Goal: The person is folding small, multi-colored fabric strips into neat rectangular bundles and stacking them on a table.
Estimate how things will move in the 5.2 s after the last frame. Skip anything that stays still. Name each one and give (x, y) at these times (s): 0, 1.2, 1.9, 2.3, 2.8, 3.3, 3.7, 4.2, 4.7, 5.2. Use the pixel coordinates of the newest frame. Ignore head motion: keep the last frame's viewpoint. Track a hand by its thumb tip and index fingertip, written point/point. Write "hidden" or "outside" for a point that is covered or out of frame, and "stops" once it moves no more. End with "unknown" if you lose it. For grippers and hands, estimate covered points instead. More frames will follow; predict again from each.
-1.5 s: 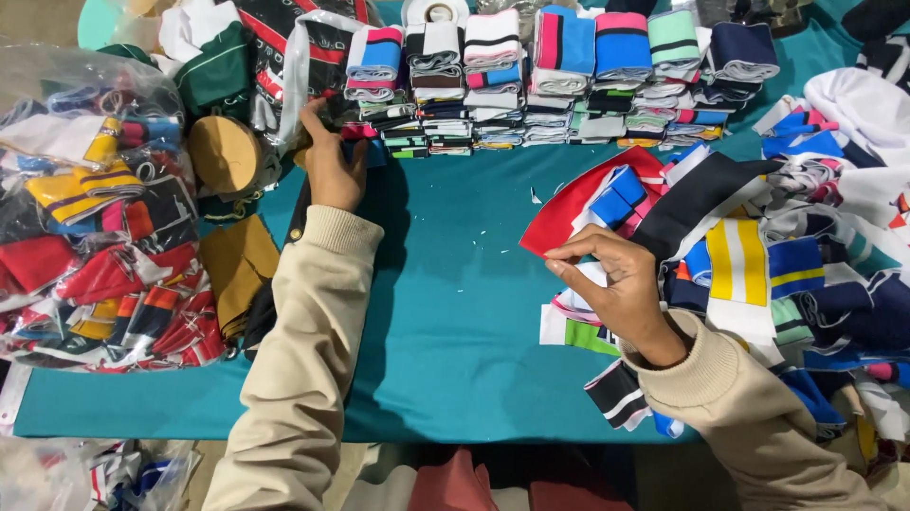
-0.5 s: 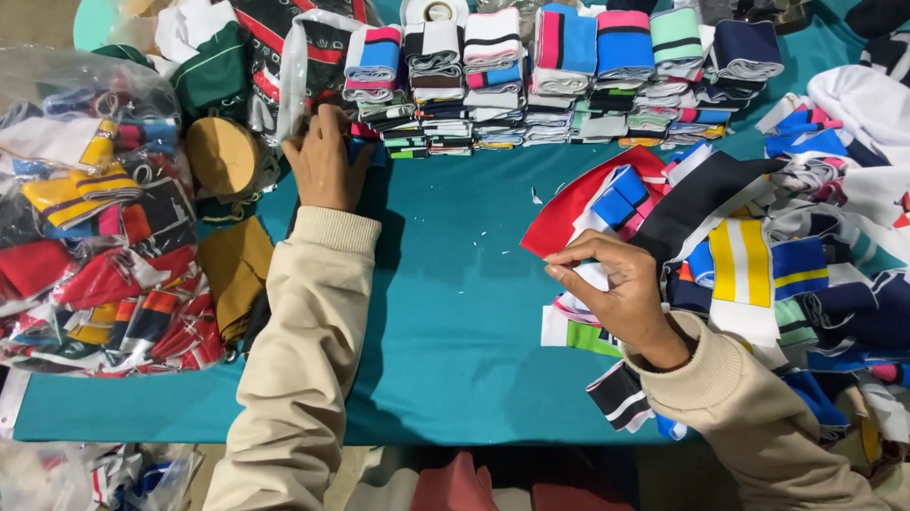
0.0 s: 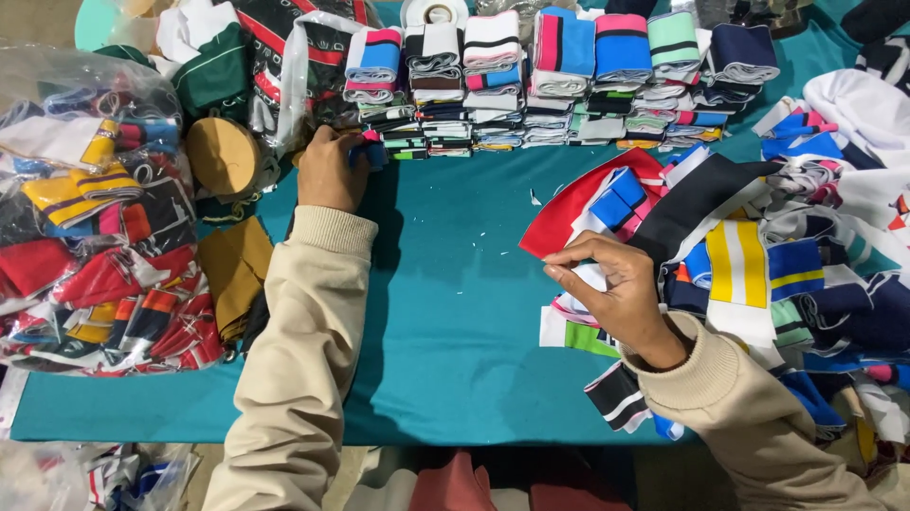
red and white fabric strip: (573, 203) (567, 219) (431, 204) (416, 232) (474, 226) (486, 240) (485, 245) (509, 240) (489, 242) (494, 244)
left hand: (363, 156)/(360, 142) (526, 245)/(524, 245) (244, 150)/(240, 156) (518, 256)/(523, 202) (487, 227)/(495, 243) (531, 278)/(543, 263) (534, 265)/(554, 307) (507, 235)/(509, 240) (529, 256)/(529, 268) (526, 224)/(531, 241)
right hand: (547, 269)/(544, 265) (558, 262)/(538, 223) (569, 252)/(564, 236) (570, 253)/(557, 238) (583, 229)/(573, 218) (616, 227)/(592, 195) (586, 251)/(660, 184) (533, 300)/(532, 300) (546, 290)/(538, 290) (544, 283)/(530, 279)

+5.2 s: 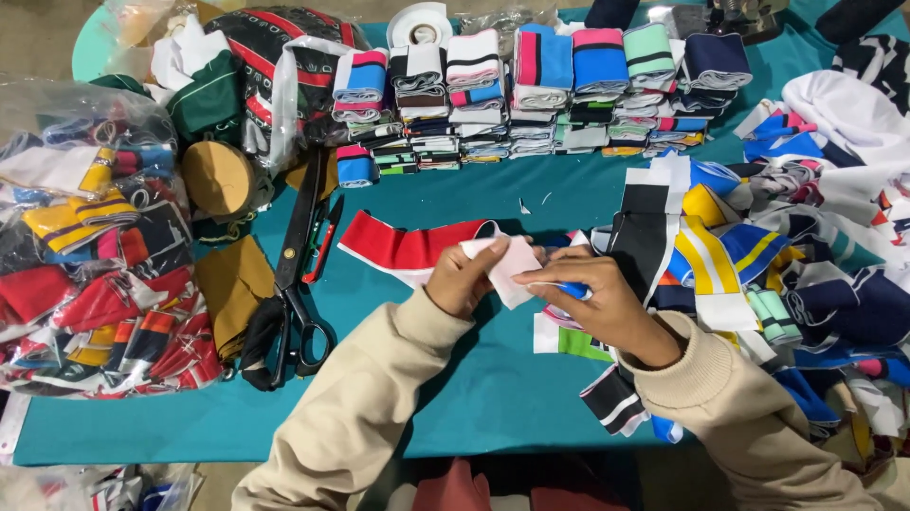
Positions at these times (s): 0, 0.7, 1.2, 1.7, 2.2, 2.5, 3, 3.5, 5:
left hand: (515, 232)/(521, 248) (520, 265)/(535, 246) (497, 255)/(517, 246) (512, 267)/(527, 266) (516, 232)/(528, 259) (530, 275)/(544, 260) (502, 257)/(520, 242) (496, 268)/(510, 254) (494, 231)/(509, 218)
right hand: (534, 289)/(521, 285) (533, 276)/(541, 247) (534, 283)/(513, 286) (527, 304)/(517, 306) (539, 283)/(531, 281) (534, 268)/(524, 263) (541, 287)/(541, 257) (537, 280)/(521, 286) (539, 267)/(554, 202)

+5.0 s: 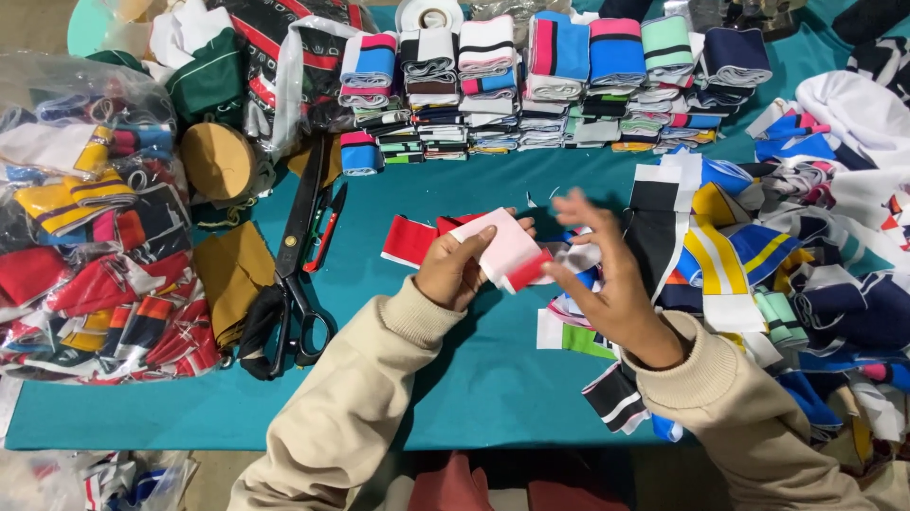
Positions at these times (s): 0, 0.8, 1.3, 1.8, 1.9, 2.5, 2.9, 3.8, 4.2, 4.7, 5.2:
red and white fabric strip: (498, 247) (500, 244) (494, 238) (493, 240) (488, 236) (485, 234) (488, 240) (501, 245) (496, 242) (498, 242) (506, 254)
left hand: (502, 225)/(517, 213) (491, 219)/(497, 181) (517, 265)/(474, 213) (516, 248)/(485, 226) (499, 249)/(469, 224) (508, 252)/(470, 233) (504, 269)/(470, 230) (546, 273)/(533, 223) (518, 243)/(503, 200) (532, 252)/(528, 216) (508, 223)/(528, 248)
right hand: (548, 263)/(567, 197) (536, 303)/(531, 255) (542, 276)/(540, 241) (545, 278)/(553, 235) (545, 283)/(552, 237) (544, 285)/(550, 237) (541, 285)/(534, 276) (541, 271)/(540, 244) (537, 284)/(540, 252) (539, 285)/(525, 291) (545, 278)/(537, 275)

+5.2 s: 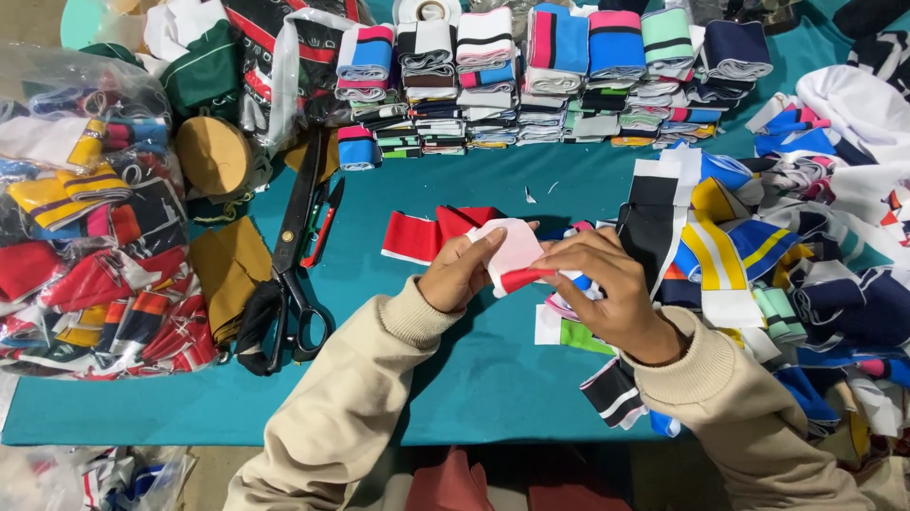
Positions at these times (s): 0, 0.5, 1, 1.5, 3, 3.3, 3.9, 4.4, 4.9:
left hand: (507, 219)/(527, 244) (531, 258)/(544, 234) (529, 236)/(529, 255) (502, 232)/(510, 216) (542, 266)/(544, 270) (531, 253)/(523, 273) (524, 256)/(506, 272) (525, 233)/(515, 263) (530, 239)/(542, 245)
right hand: (544, 274)/(536, 271) (554, 252)/(546, 245) (550, 262)/(540, 251) (555, 249)/(554, 229) (544, 254)/(543, 247) (540, 266)/(545, 241) (542, 278)/(522, 280) (536, 287)/(527, 284) (536, 274)/(531, 271)

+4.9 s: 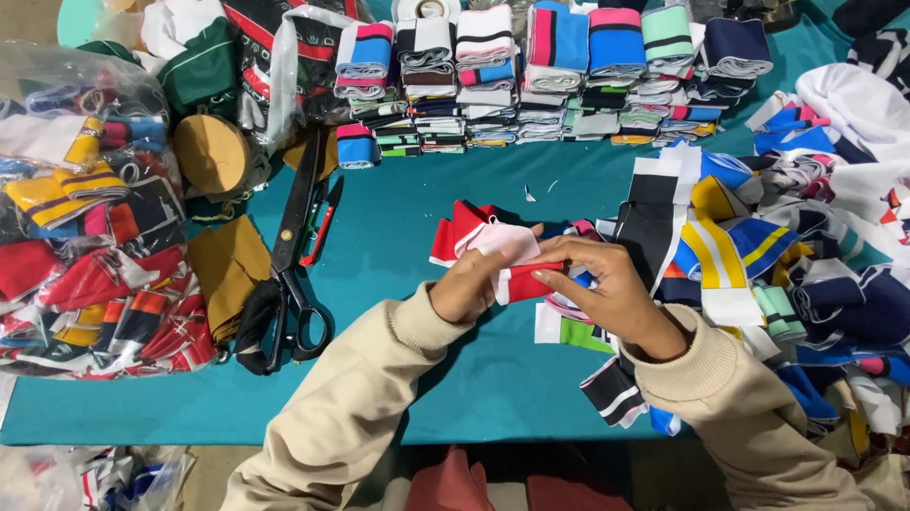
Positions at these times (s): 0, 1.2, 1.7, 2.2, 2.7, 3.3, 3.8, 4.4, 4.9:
left hand: (532, 239)/(543, 246) (502, 236)/(506, 203) (513, 250)/(530, 218) (513, 256)/(496, 289) (530, 251)/(533, 256) (515, 229)/(523, 222) (518, 241)/(526, 233) (522, 245)/(527, 249) (514, 252)/(520, 255)
right hand: (538, 274)/(532, 272) (536, 274)/(537, 252) (535, 272)/(522, 278) (532, 291)/(523, 288) (549, 259)/(540, 245) (546, 266)/(544, 255) (544, 262)/(538, 249) (537, 268)/(514, 269) (530, 284)/(517, 287)

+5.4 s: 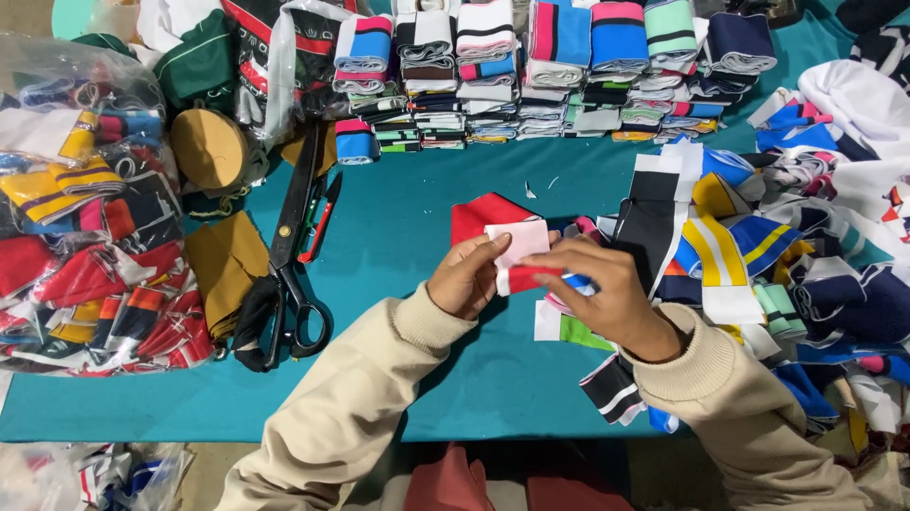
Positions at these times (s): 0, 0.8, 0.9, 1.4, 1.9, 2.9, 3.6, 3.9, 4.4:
left hand: (516, 233)/(521, 246) (510, 243)/(525, 235) (511, 246)/(525, 238) (506, 239)/(518, 243) (527, 252)/(530, 246) (519, 225)/(532, 218) (511, 220)/(521, 223) (512, 242)/(515, 250) (514, 229)/(531, 236)
right hand: (530, 274)/(518, 265) (541, 271)/(526, 265) (546, 264)/(529, 272) (539, 283)/(525, 281) (537, 269)/(531, 256) (530, 280)/(530, 263) (543, 262)/(539, 254) (538, 271)/(519, 275) (536, 281)/(524, 272)

